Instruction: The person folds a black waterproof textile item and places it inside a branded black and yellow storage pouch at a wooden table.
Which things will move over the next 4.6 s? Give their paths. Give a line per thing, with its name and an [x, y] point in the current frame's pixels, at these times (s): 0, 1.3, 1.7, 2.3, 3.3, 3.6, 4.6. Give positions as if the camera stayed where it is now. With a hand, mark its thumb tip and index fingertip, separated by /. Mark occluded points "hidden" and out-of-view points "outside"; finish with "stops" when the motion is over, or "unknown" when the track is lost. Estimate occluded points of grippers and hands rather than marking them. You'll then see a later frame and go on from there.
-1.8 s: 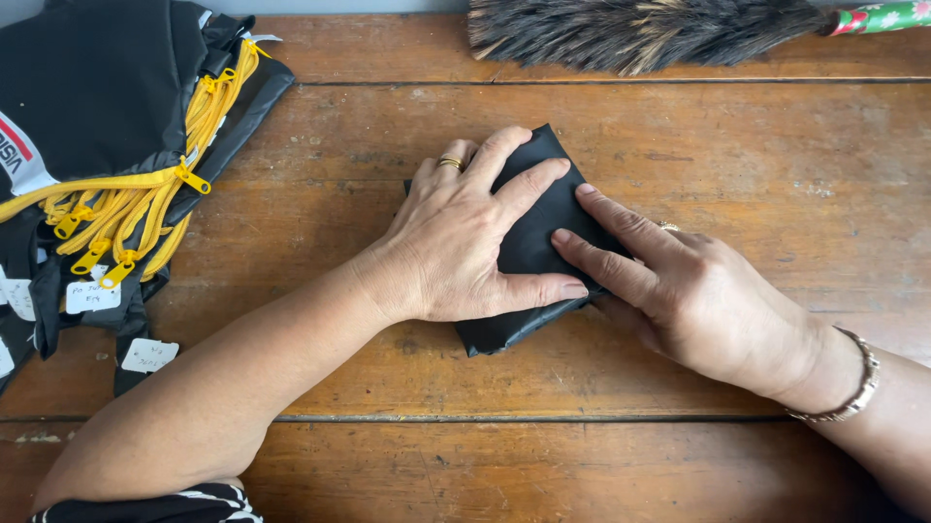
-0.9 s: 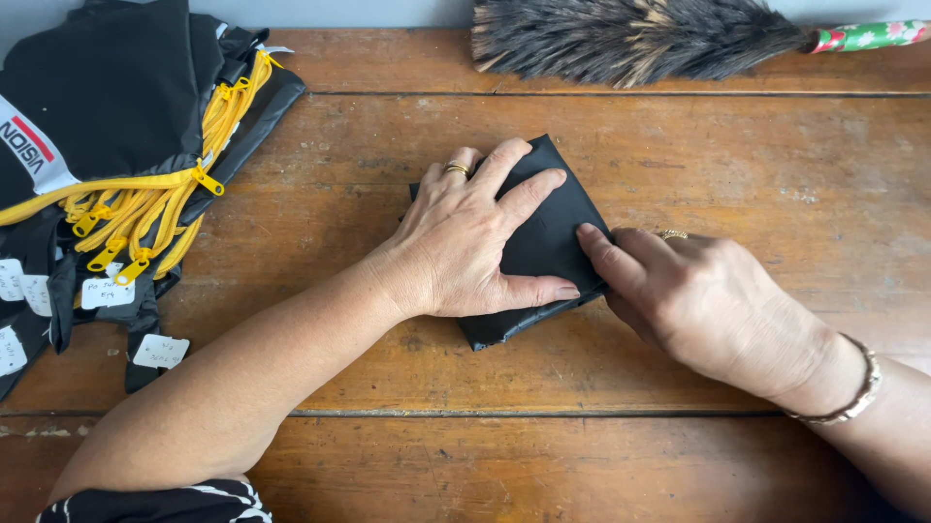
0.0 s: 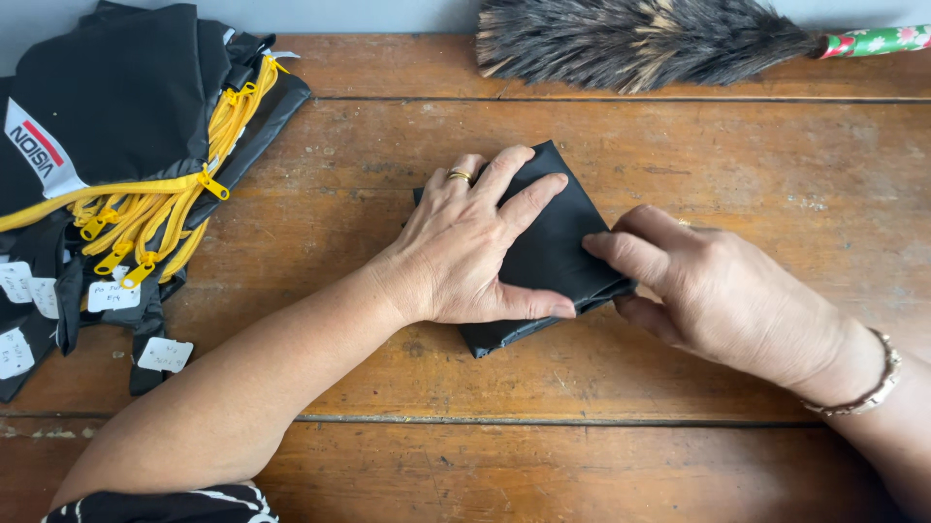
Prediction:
folded black waterproof textile: [527, 247] [502, 247] [497, 242] [498, 247] [506, 251] stops
left hand: [568, 310]/[558, 178] [547, 374]/[540, 184] [505, 355]/[501, 301] [475, 334]/[478, 321] [584, 311]/[497, 165] [585, 317]/[500, 168] [561, 288]/[454, 168]
right hand: [624, 300]/[592, 242] [549, 354]/[529, 252] [550, 356]/[527, 254] [555, 357]/[529, 264] [581, 355]/[556, 257] [527, 281]/[516, 149] [470, 220]/[479, 121]

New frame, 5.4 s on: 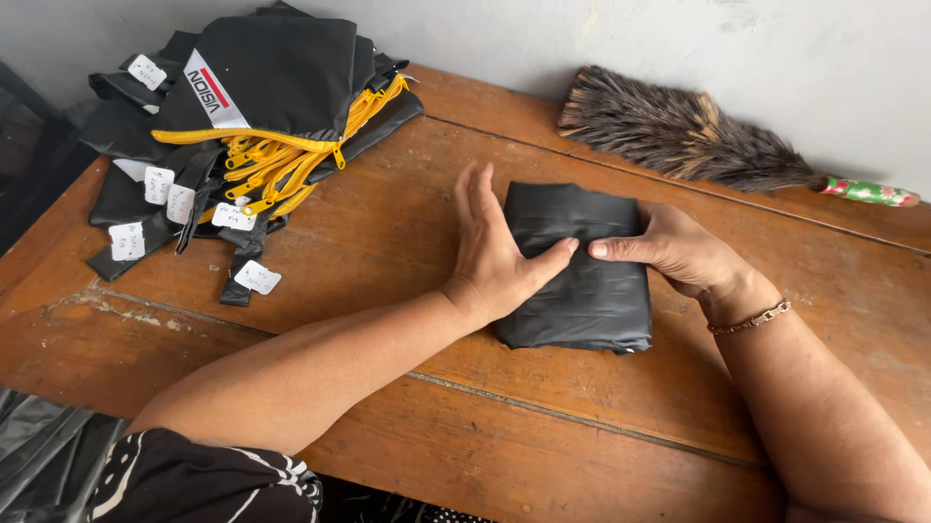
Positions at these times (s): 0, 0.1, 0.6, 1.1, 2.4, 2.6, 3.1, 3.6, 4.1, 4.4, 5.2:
folded black waterproof textile: [576, 267] [576, 247] [586, 198] [617, 265] [629, 253] [596, 253] [616, 244] [632, 255] [609, 272] [623, 287] [620, 323]
left hand: [570, 245]/[486, 157] [577, 237]/[495, 127] [568, 240]/[521, 154] [607, 314]/[570, 224] [609, 292]/[575, 217] [589, 268]/[554, 159] [615, 285]/[565, 202] [605, 302]/[578, 217] [610, 313]/[606, 234] [621, 326]/[630, 252] [579, 273]/[568, 245]
right hand: [575, 248]/[582, 218] [583, 245]/[583, 199] [596, 245]/[638, 163] [600, 357]/[634, 176] [760, 171]/[693, 197] [720, 150]/[665, 188] [725, 138]/[679, 186] [625, 316]/[658, 220] [598, 292]/[633, 247] [642, 278]/[661, 223] [584, 200]/[583, 230]

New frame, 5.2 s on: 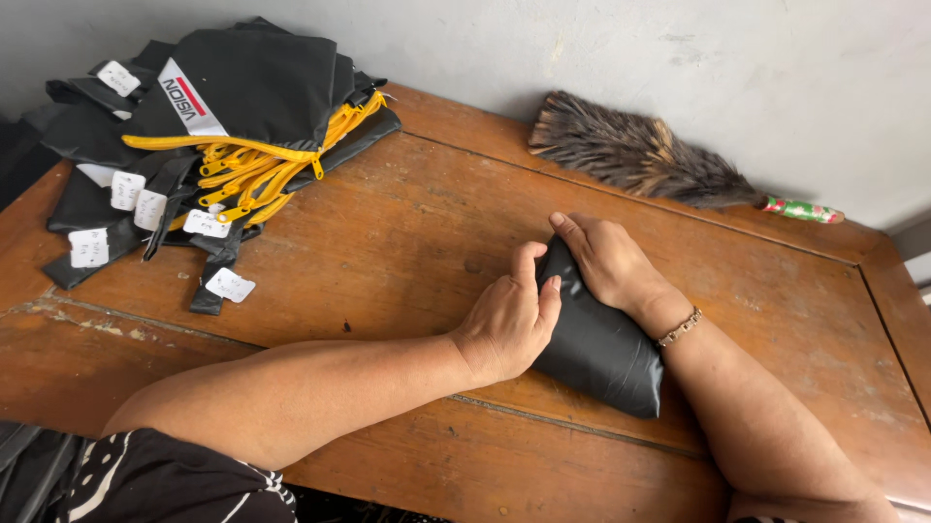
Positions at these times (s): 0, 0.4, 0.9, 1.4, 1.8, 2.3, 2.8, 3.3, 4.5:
folded black waterproof textile: [592, 328] [597, 326] [607, 323] [611, 322] [621, 317] [613, 320] [608, 321] [618, 325] [613, 340]
left hand: [553, 280]/[542, 255] [551, 288]/[569, 249] [557, 300]/[566, 256] [555, 296]/[560, 257] [579, 327]/[559, 272] [593, 330]/[621, 282] [596, 332]/[604, 286] [607, 350]/[595, 290] [268, 156]/[300, 152]
right hand: [556, 213]/[555, 242] [577, 205]/[582, 208] [584, 305]/[591, 249] [685, 263]/[741, 219] [584, 322]/[616, 259] [627, 290]/[652, 248] [621, 292]/[646, 255] [629, 295]/[630, 255] [616, 296]/[614, 286]

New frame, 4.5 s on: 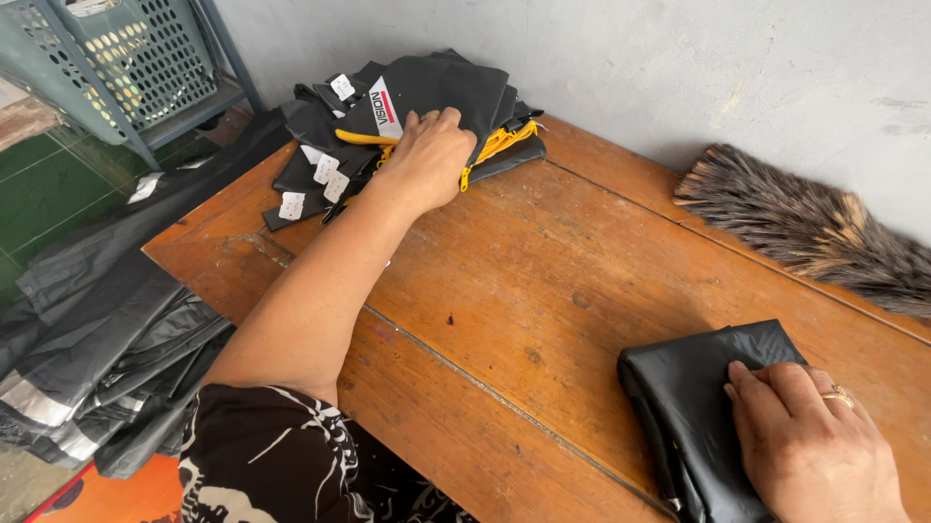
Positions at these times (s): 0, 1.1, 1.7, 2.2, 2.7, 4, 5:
folded black waterproof textile: [723, 429] [720, 422] [723, 427] [733, 444] [740, 443] [738, 447] [718, 448]
black VISION pouch with yellow zipper: [433, 102] [602, 234] [625, 241] [625, 241] [625, 241] [673, 260] [708, 261]
left hand: [429, 167]/[455, 167] [621, 337]/[603, 294] [669, 361]/[633, 333] [683, 449]/[660, 342] [692, 445]/[686, 361] [649, 308]/[648, 311] [667, 332]/[643, 353]
right hand: [739, 381]/[739, 369] [739, 383]/[744, 376] [720, 395]/[791, 398] [725, 419]/[743, 363] [766, 396]/[743, 390] [788, 406]/[768, 387] [760, 381]/[780, 344]

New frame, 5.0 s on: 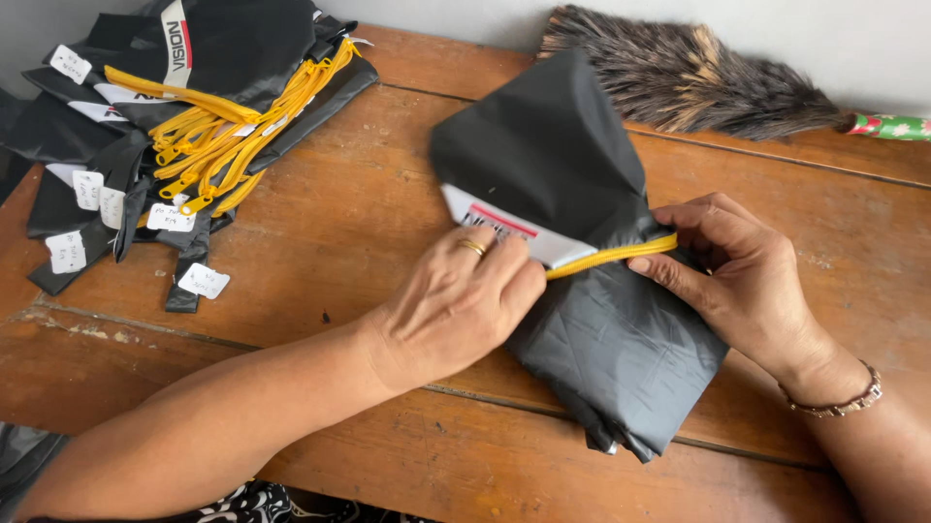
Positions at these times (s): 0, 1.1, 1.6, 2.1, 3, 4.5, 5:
folded black waterproof textile: [618, 346] [608, 314] [619, 314] [596, 316] [618, 277] [602, 268] [594, 271]
black VISION pouch with yellow zipper: [541, 167] [555, 174] [530, 179] [517, 181] [468, 207] [434, 192] [434, 187]
left hand: [528, 261]/[512, 291] [497, 291]/[493, 270] [533, 279]/[527, 271] [555, 296]/[508, 246] [532, 309]/[546, 250] [513, 274]/[514, 268] [506, 256]/[508, 251]
right hand: [640, 266]/[650, 221] [652, 237]/[666, 216] [655, 227]/[666, 214] [641, 237]/[661, 201] [622, 345]/[610, 253] [625, 325]/[581, 279] [617, 332]/[556, 279]

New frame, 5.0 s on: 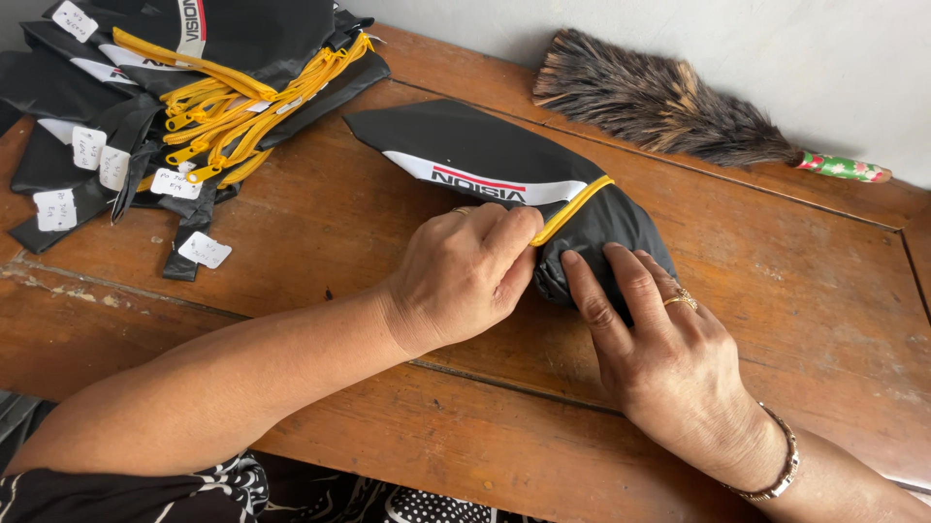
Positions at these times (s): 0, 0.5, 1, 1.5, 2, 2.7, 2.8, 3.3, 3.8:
folded black waterproof textile: [602, 256] [629, 270] [645, 275] [626, 252] [623, 246] [628, 243] [630, 243] [643, 244] [639, 249]
black VISION pouch with yellow zipper: [480, 160] [491, 177] [489, 192] [460, 173] [456, 183] [464, 181] [466, 180] [497, 165] [488, 171]
left hand: [524, 236]/[528, 231] [533, 265]/[543, 263] [547, 291]/[532, 310] [562, 314]/[566, 321] [573, 318]/[579, 318] [580, 311]/[599, 309] [578, 299]/[610, 299] [546, 296]/[543, 260] [549, 285]/[557, 280]
right hand: [617, 312]/[569, 260] [621, 334]/[572, 277] [601, 327]/[575, 283] [606, 310]/[595, 272] [614, 313]/[567, 268] [624, 308]/[583, 274] [628, 307]/[587, 274] [659, 297]/[621, 250] [655, 308]/[604, 263]

